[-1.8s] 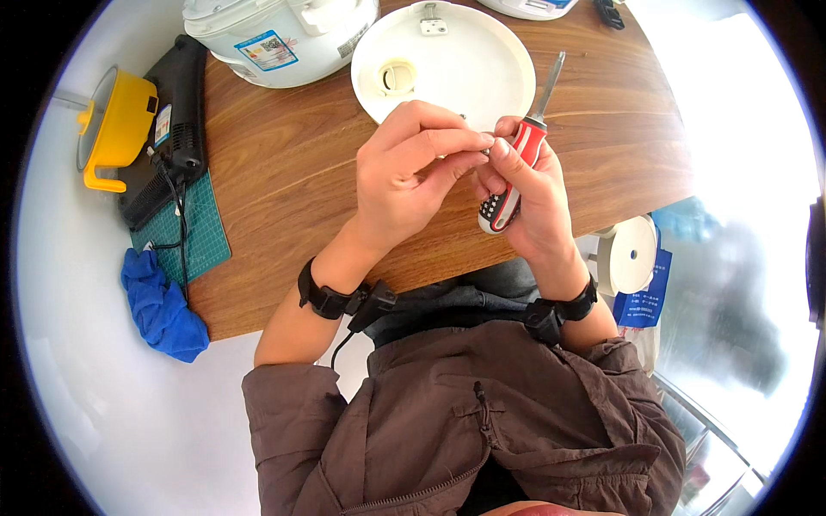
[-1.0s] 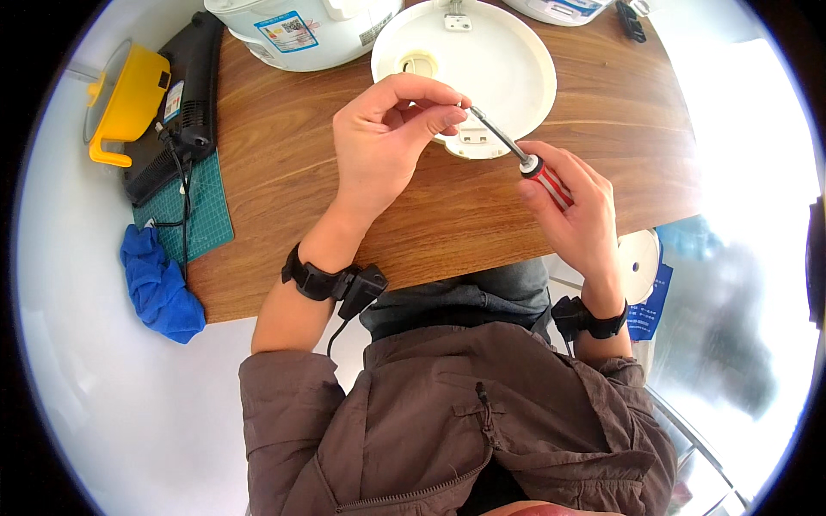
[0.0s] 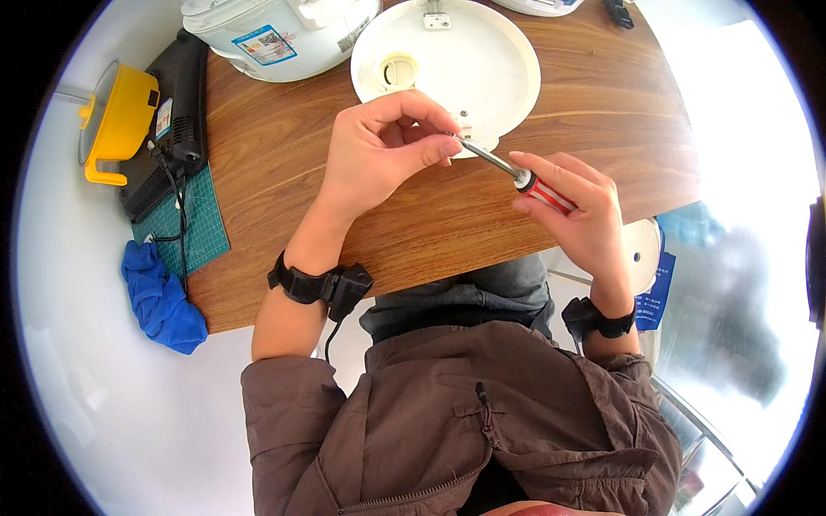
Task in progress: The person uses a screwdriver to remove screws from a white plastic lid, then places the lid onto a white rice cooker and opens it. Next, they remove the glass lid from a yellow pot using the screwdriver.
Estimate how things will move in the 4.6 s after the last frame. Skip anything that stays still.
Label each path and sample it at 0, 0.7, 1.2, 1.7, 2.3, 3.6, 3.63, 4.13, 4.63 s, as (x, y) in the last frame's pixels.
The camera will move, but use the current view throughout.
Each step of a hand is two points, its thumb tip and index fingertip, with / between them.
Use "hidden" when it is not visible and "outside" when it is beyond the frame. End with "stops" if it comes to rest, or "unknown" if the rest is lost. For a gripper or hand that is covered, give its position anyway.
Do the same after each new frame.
red and white flag-pattern screwdriver: (532, 184) (491, 147) (512, 147) (536, 142) (537, 160) (500, 156) (500, 156) (500, 156) (506, 150)
round white plastic lid: (447, 72) (447, 72) (447, 72) (446, 72) (440, 64) (436, 47) (438, 47) (434, 45) (448, 51)
small metal screw: (456, 137) (401, 90) (425, 72) (465, 66) (468, 91) (423, 101) stops
left hand: (449, 145)/(451, 131) (385, 88)/(393, 78) (402, 87)/(386, 52) (406, 91)/(382, 80) (374, 84)/(365, 61) (390, 94)/(363, 54) (393, 95)/(364, 54) (398, 98)/(366, 50) (407, 108)/(379, 57)
right hand: (517, 203)/(515, 157) (528, 176)/(511, 149) (543, 175)/(528, 152) (560, 170)/(553, 148) (557, 191)/(556, 167) (517, 190)/(528, 163) (517, 190)/(529, 162) (521, 196)/(540, 165) (555, 178)/(563, 154)

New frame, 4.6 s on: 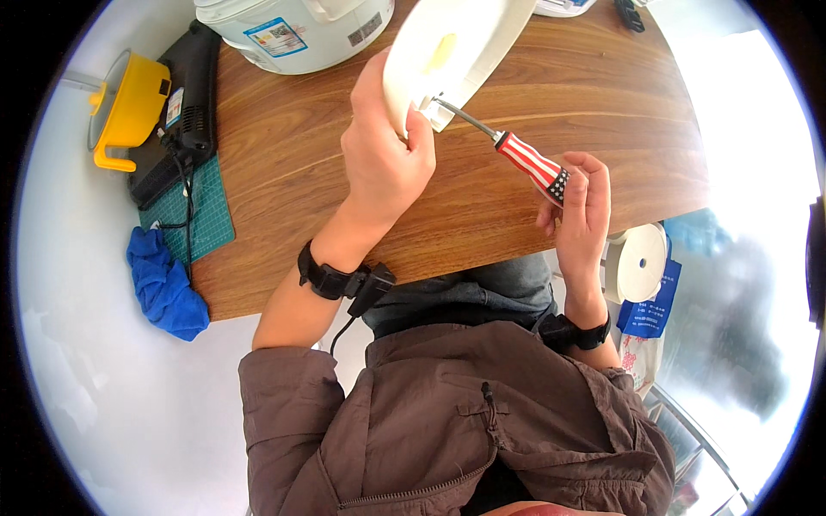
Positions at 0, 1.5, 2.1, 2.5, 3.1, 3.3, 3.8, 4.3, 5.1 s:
red and white flag-pattern screwdriver: (512, 147) (508, 151) (507, 152) (505, 160) (504, 161) (506, 159) (504, 165) (505, 166) (589, 145)
round white plastic lid: (454, 46) (451, 51) (449, 51) (452, 54) (455, 55) (453, 55) (456, 57) (454, 56) (489, 91)
left hand: (413, 102)/(385, 51) (413, 106)/(385, 56) (414, 107)/(385, 58) (415, 109)/(386, 60) (415, 109)/(387, 59) (415, 109)/(384, 59) (418, 110)/(390, 60) (414, 107)/(385, 60) (418, 111)/(407, 69)
right hand: (561, 178)/(570, 154) (564, 170)/(557, 154) (554, 174)/(545, 160) (556, 174)/(533, 166) (556, 172)/(533, 163) (553, 178)/(540, 164) (550, 175)/(526, 168) (541, 185)/(522, 171) (555, 151)/(558, 139)

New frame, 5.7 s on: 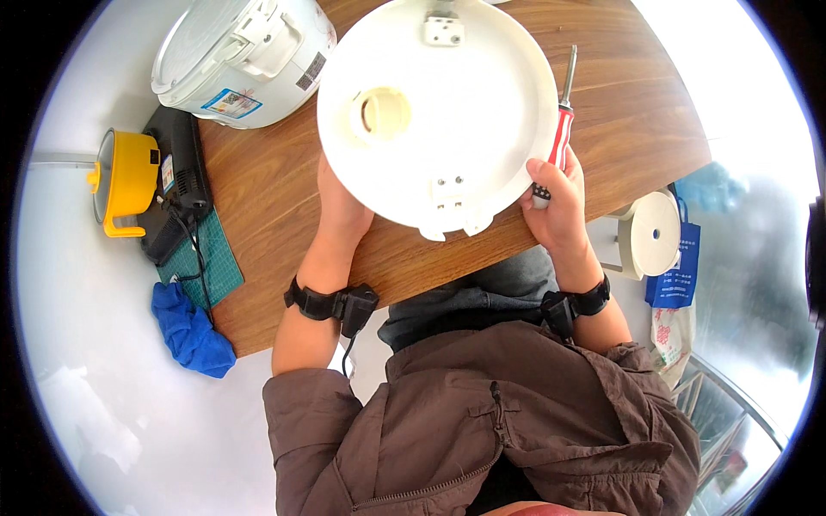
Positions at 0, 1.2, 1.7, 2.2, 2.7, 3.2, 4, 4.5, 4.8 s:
red and white flag-pattern screwdriver: (563, 129) (512, 113) (523, 110) (532, 134) hidden hidden (538, 156) stops
round white plastic lid: (439, 116) (350, 146) (316, 138) (301, 116) (521, 140) (500, 109) (573, 126) (567, 137) (560, 139)
white rice cooker with hinged metal inner lid: (245, 58) (245, 58) (245, 58) (245, 58) (245, 58) (245, 58) (245, 58) (346, 80) (351, 76)
left hand: (352, 126)/(362, 99) (335, 169)/(350, 164) (291, 202)/(307, 199) (236, 162)/(262, 154) (494, 113)/(472, 103) (550, 154)/(510, 102) (494, 214)/(525, 205) (380, 89)/(352, 53) (385, 85)/(369, 48)
right hand: (531, 157)/(528, 134) (518, 132)/(525, 104) (530, 126)/(542, 100) (543, 142)/(550, 122) (593, 175)/(623, 148) (530, 170)/(552, 124) (567, 162)/(571, 138) (585, 171)/(566, 149) (577, 170)/(560, 151)

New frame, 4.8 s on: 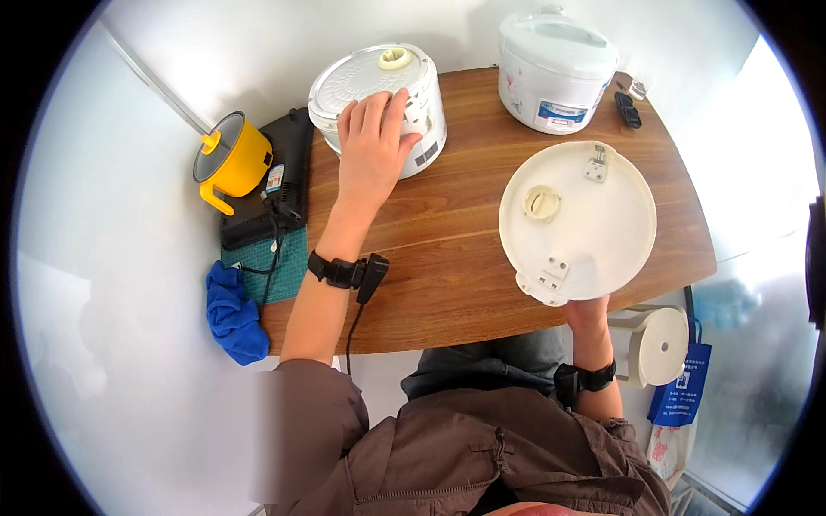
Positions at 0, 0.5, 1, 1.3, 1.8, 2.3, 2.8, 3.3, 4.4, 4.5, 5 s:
round white plastic lid: (578, 222) (588, 219) (642, 149) (621, 116) (642, 134) (656, 173) (652, 199) (643, 242) (383, 158) stops
white rice cooker with hinged metal inner lid: (381, 111) (391, 140) (414, 166) (414, 168) (411, 176) (411, 175) (410, 175) (409, 175) (409, 187) stops
left hand: (416, 133)/(407, 94) (427, 180)/(412, 133) (490, 233)/(457, 179) (466, 225)/(434, 182) (488, 217)/(442, 190) (494, 215)/(446, 189) (488, 213)/(449, 187) (491, 214)/(447, 186) (330, 191)/(297, 154) (329, 191)/(308, 145) (321, 196)/(326, 134)
right hand: (589, 256)/(577, 236) (601, 258)/(587, 234) (612, 210)/(634, 181) (592, 169)/(615, 137) (583, 203)/(622, 177) (586, 227)/(631, 201) (576, 227)/(628, 197) (570, 238)/(630, 199) (420, 133)/(422, 91) (422, 135)/(416, 91) (414, 132)/(410, 99)

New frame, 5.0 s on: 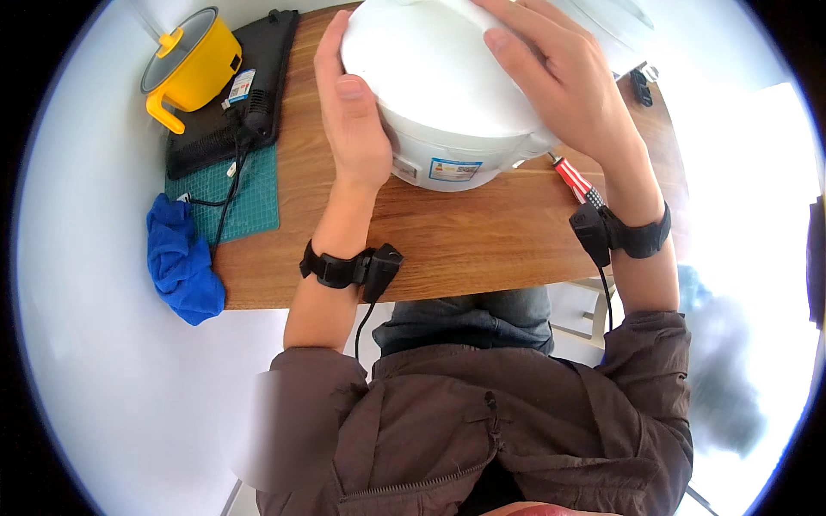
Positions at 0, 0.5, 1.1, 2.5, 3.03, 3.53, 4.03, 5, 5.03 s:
left hand: (349, 84)/(353, 18) (350, 33)/(354, 9) (357, 12)/outside (336, 27)/(322, 11) (370, 54)/(327, 24) (371, 61)/(328, 27) (356, 63)/(323, 35) (354, 122)/(319, 71) (359, 125)/(322, 73)
right hand: (503, 34)/(490, 1) outside (529, 14)/(492, 2) (536, 15)/(501, 6) (542, 17)/(504, 4) (539, 20)/(504, 2) (564, 31)/(548, 15) (451, 8)/outside (428, 10)/outside

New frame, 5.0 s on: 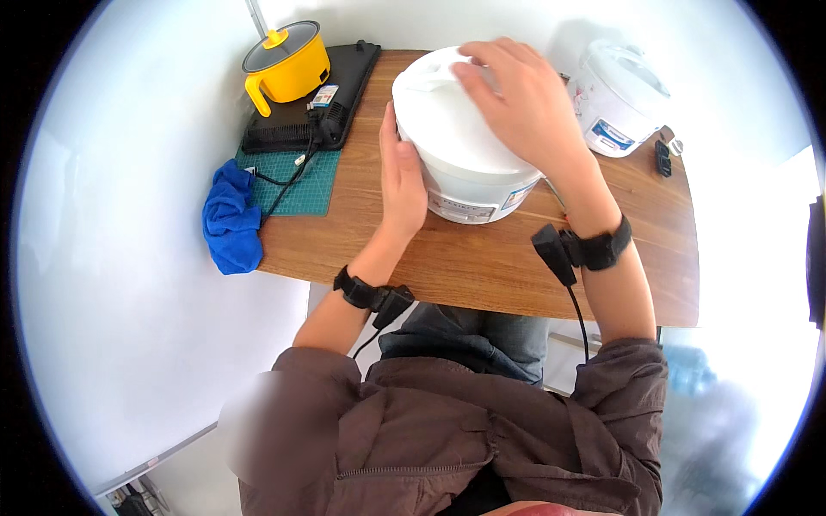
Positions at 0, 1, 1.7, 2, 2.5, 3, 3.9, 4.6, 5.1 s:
round white plastic lid: (470, 108) (674, 149) (644, 191) (637, 193) (681, 144) (609, 100) (645, 92) (625, 87) (627, 89)
white rice cooker with hinged metal inner lid: (472, 148) (494, 159) (502, 162) (505, 162) (517, 174) (513, 186) (511, 162) stops
left hand: (407, 140)/(390, 101) (443, 181)/(414, 148) (419, 135)/(433, 135) (431, 121)/(442, 116) (455, 72)/(470, 77) (468, 67)/(484, 60) (535, 18)/outside (583, 30)/(580, 28) (582, 25)/(588, 31)
right hand: (465, 68)/(473, 55) (724, 152)/(703, 116) (682, 195)/(657, 158) (679, 196)/(653, 159) (695, 139)/(698, 84) (659, 49)/(606, 39) (677, 53)/(626, 33) (687, 85)/(644, 60) (691, 88)/(650, 60)

